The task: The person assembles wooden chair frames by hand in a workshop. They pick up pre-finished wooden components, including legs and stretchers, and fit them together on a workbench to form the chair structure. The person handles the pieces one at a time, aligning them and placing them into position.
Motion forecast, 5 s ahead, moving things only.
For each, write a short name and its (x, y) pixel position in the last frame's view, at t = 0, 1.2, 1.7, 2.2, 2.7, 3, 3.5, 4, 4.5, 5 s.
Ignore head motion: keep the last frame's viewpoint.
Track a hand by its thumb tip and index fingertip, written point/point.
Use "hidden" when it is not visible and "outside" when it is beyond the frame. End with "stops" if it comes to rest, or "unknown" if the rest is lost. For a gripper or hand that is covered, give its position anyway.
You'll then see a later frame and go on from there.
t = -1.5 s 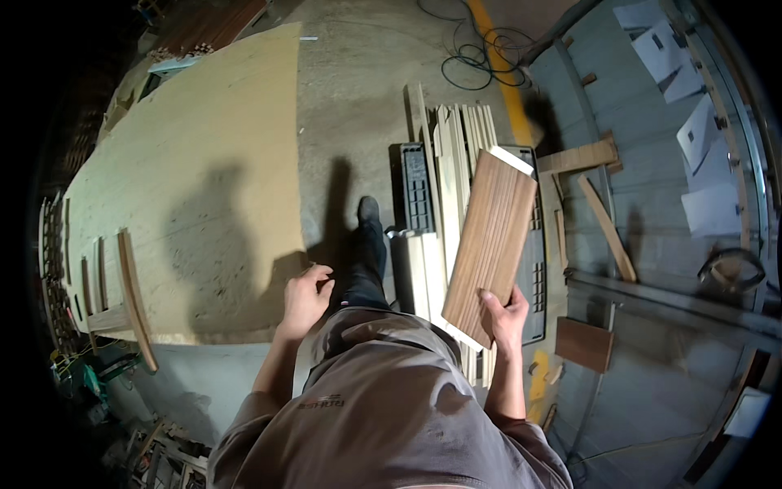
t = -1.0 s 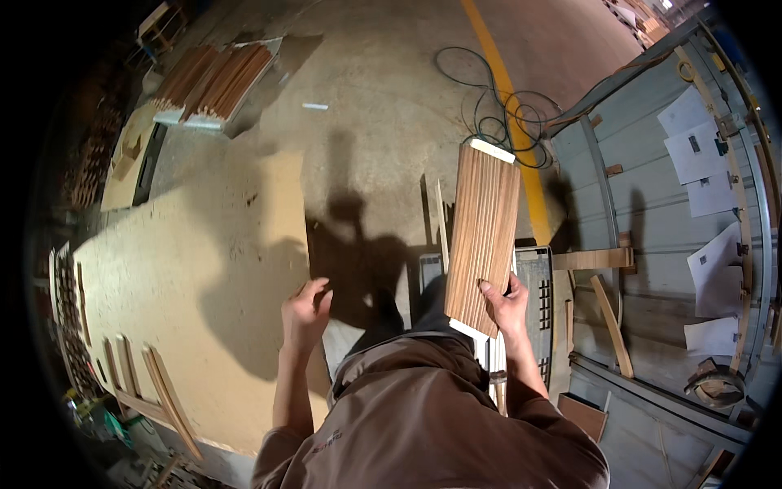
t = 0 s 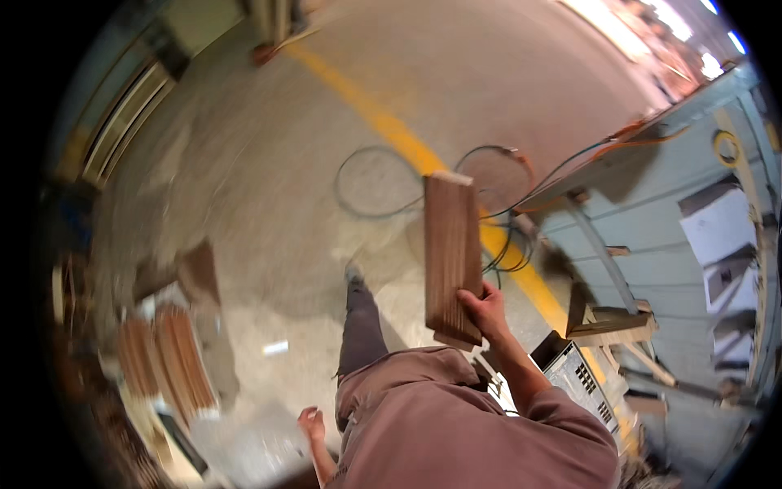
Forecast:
short grooved wooden slat with tenons: (452, 259) (511, 10) (566, 5) (604, 13) (624, 20) (638, 33) (655, 44) (657, 43) stops
left hand: (317, 413)/(313, 409) (362, 86)/(358, 89) (488, 4)/(486, 5) (510, 23)/(506, 24) (561, 20)/(558, 21) (597, 26)/(596, 27) (594, 29)/(591, 29) (621, 31)/(620, 32) (612, 31)/(611, 32) (628, 36)/(627, 36)
right hand: (457, 291)/(458, 284) (503, 29)/(507, 37) (558, 17)/(561, 23) (598, 23)/(599, 27) (620, 27)/(621, 31) (636, 39)/(635, 43) (653, 49)/(653, 53) (655, 47)/(655, 50) (658, 47)/(659, 49) (662, 48)/(662, 50)

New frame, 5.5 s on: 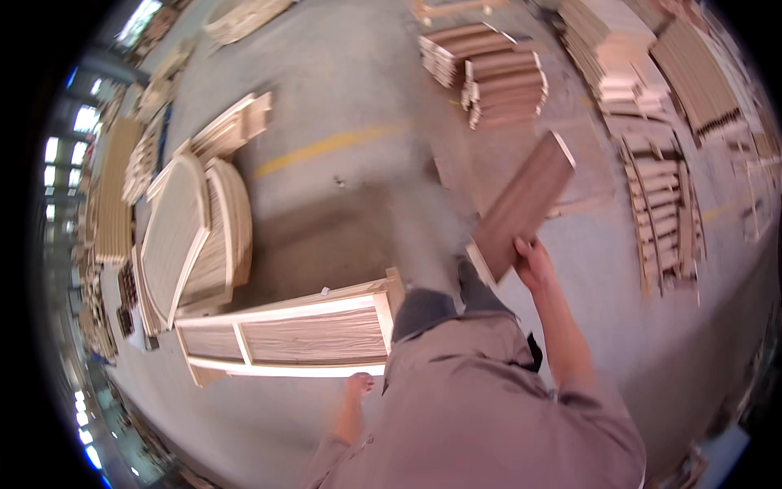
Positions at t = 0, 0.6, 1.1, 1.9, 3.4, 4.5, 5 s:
short grooved wooden slat with tenons: (522, 208) (478, 87) (504, 103) (512, 96) (507, 98) (507, 98) hidden
left hand: (366, 374)/(369, 376) (294, 219)/(297, 219) (282, 126)/(283, 129) (313, 63)/(314, 65) (331, 62)/(335, 63) (427, 247)/(426, 276) (542, 383)/(545, 392)
right hand: (516, 239)/(518, 227) (459, 91)/(467, 90) (486, 101)/(497, 107) (497, 94)/(508, 101) (333, 168)/(337, 172) (350, 269)/(353, 272) (398, 331)/(396, 329)

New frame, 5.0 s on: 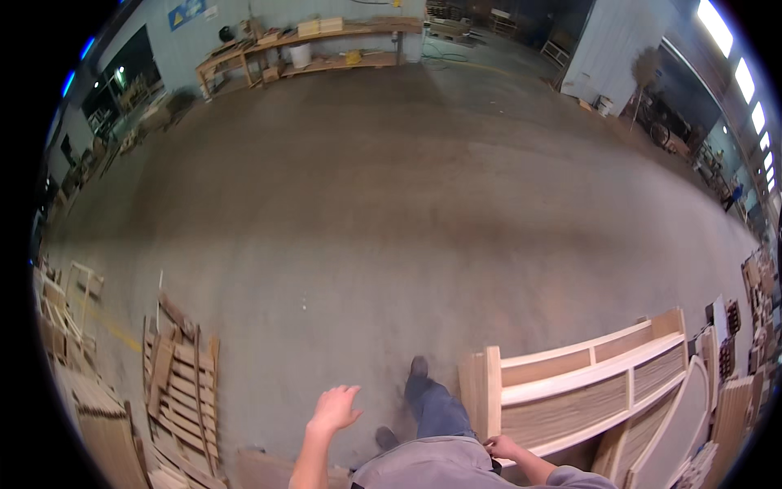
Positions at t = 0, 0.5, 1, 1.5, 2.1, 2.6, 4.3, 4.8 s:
left hand: (359, 411)/(355, 390) (351, 305)/(351, 308) (390, 152)/(390, 153) (425, 115)/(423, 116) (453, 83)/(452, 84) (461, 73)/(461, 74) (461, 42)/(461, 43) (450, 34)/(449, 35)
right hand: (484, 449)/(485, 445) (499, 287)/(499, 287) (494, 186)/(493, 191) (508, 129)/(508, 133) (514, 98)/(514, 101) (512, 82)/(512, 84) (488, 42)/(488, 44) (477, 38)/(477, 39)

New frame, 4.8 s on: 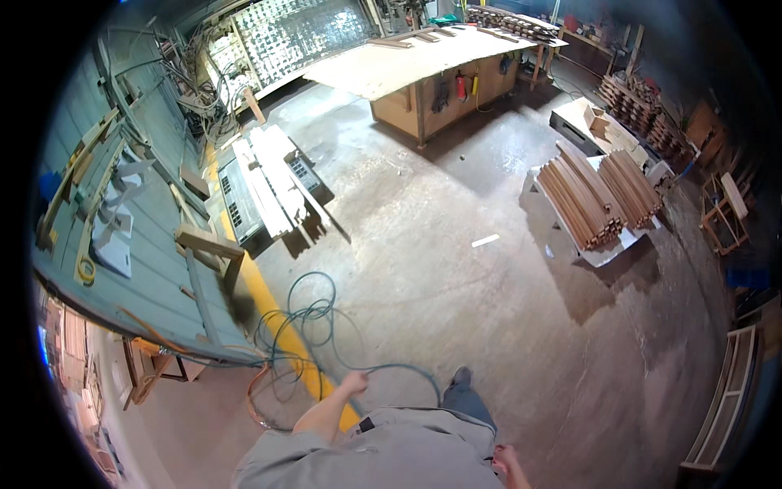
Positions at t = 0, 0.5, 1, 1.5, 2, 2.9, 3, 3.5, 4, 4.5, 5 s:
left hand: (365, 385)/(367, 382) (407, 316)/(405, 318) (439, 151)/(440, 151) (470, 92)/(470, 92) (478, 58)/(478, 58) (493, 47)/(494, 47) (498, 47)/(499, 46) (521, 48)/(523, 47) (545, 46)/(546, 46) (566, 49)/(567, 49) (580, 57)/(581, 57)
right hand: (492, 450)/(491, 448) (536, 304)/(536, 303) (536, 228)/(535, 231) (542, 148)/(541, 149) (541, 115)/(541, 117) (535, 90)/(535, 93) (537, 90)/(537, 93) (545, 98)/(545, 101) (561, 88)/(561, 91) (572, 81)/(572, 84) (578, 90)/(579, 92)

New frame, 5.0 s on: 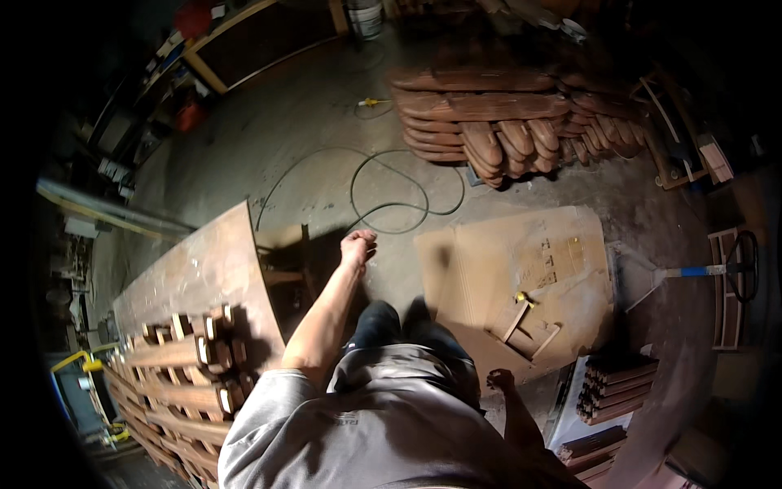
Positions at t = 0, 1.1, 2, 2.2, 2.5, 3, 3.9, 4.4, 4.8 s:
long rounded wooden armrest with mortises: (486, 106) (493, 101) (536, 383) (507, 452) outside outside outside outside outside
left hand: (368, 238)/(372, 235) (402, 96)/(407, 101) (534, 175)/(539, 193) (562, 322)/(556, 342) (542, 461)/(534, 461) outside outside outside outside
right hand: (487, 375)/(489, 373) (504, 115)/(500, 115) (529, 376)/(534, 370) (511, 439)/(518, 440) outside/(500, 488) outside outside outside outside

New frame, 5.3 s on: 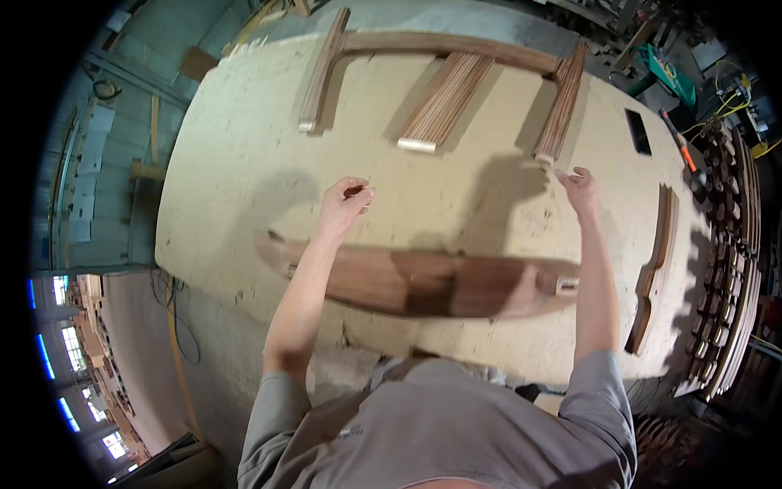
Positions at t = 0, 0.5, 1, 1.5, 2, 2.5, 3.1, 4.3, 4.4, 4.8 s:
wooden chair side frame with legs and slat: (455, 81) (460, 69) (455, 56) (366, 17) (199, 48) (350, 190) (361, 228) (315, 336) (336, 395) (370, 395)
left hand: (375, 190)/(369, 185) (461, 110)/(430, 79) (452, 101)/(421, 64) (348, 116)/(348, 35) (221, 451)/(245, 284) (328, 288)/(320, 216) (361, 265)/(357, 227) (313, 318)/(342, 303) (311, 346)/(351, 336) (353, 372)/(379, 365)
right hand: (559, 171)/(576, 172) (542, 129)/(568, 131) (558, 127)/(591, 114) unknown

